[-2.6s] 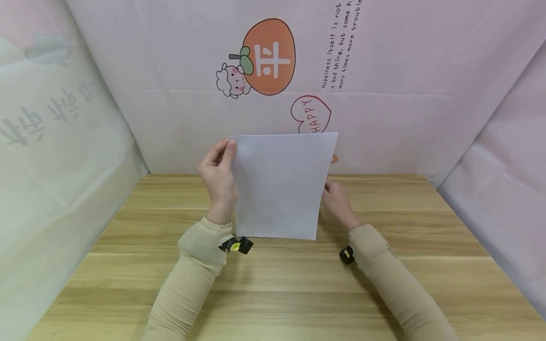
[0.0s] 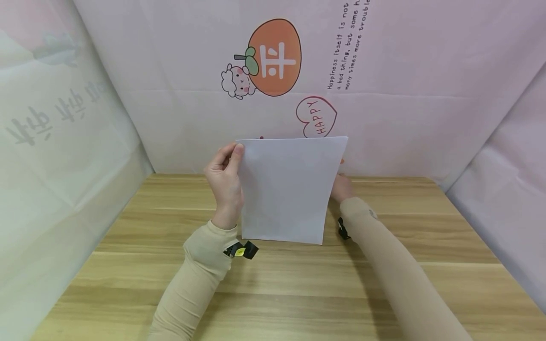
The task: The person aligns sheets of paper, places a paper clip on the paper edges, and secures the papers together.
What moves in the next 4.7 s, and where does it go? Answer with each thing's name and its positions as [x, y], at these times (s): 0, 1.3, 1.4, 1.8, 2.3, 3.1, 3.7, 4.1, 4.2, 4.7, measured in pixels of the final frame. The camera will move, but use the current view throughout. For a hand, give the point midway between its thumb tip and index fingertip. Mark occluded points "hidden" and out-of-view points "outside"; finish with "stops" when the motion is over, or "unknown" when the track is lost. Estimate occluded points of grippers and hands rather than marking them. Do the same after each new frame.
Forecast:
right hand: [333, 179] [331, 170] [331, 170] [331, 171] [328, 169] [330, 173] [333, 175] [333, 176] stops

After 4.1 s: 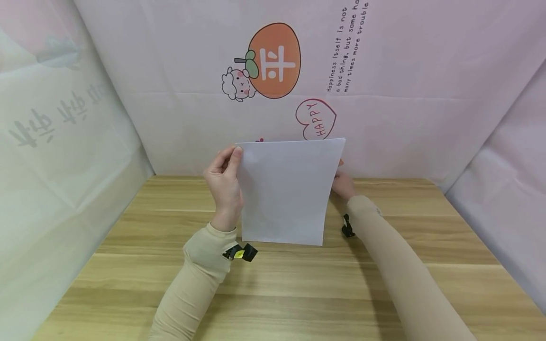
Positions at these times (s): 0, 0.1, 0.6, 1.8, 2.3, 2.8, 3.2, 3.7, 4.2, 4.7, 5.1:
right hand: [333, 177] [334, 178] [335, 180] [339, 178] [340, 177] [342, 174] [343, 168] [348, 162] [352, 156] [354, 153] [350, 150]

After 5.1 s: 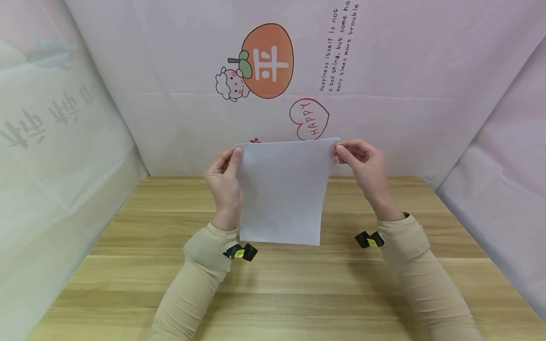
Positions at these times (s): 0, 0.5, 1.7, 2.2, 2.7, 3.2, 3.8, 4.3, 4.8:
small paper clip: [334, 154] [325, 153] [306, 146] [298, 145] [290, 143] [280, 143] [274, 142] [269, 143] [266, 142]
right hand: [342, 148] [334, 146] [316, 140] [308, 138] [301, 138] [290, 138] [283, 137] [278, 137] [274, 136]

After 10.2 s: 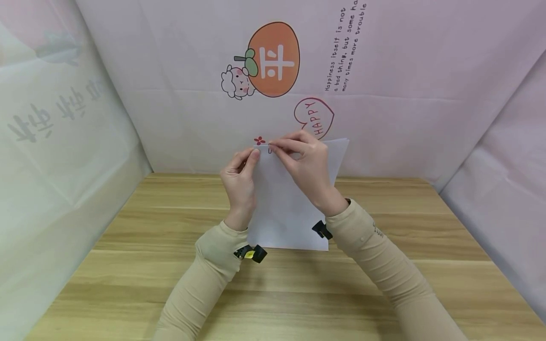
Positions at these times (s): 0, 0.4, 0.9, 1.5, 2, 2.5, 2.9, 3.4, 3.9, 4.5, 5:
right hand: [277, 145] [277, 146] [277, 146] [277, 147] [278, 147] [288, 145] [301, 145] [318, 142] [336, 138] [347, 145] [338, 160]

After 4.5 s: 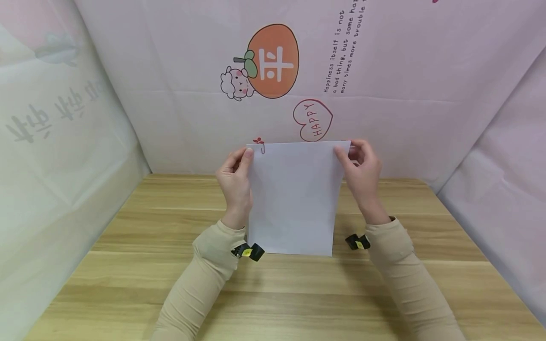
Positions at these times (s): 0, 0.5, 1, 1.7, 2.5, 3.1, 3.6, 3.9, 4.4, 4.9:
left hand: [256, 148] [256, 148] [255, 148] [255, 149] [258, 158] [261, 165] [264, 172] [266, 175] [268, 182] [268, 182]
right hand: [345, 146] [337, 161] [329, 180] [325, 185] [324, 182] [325, 179] [327, 178] [327, 179] stops

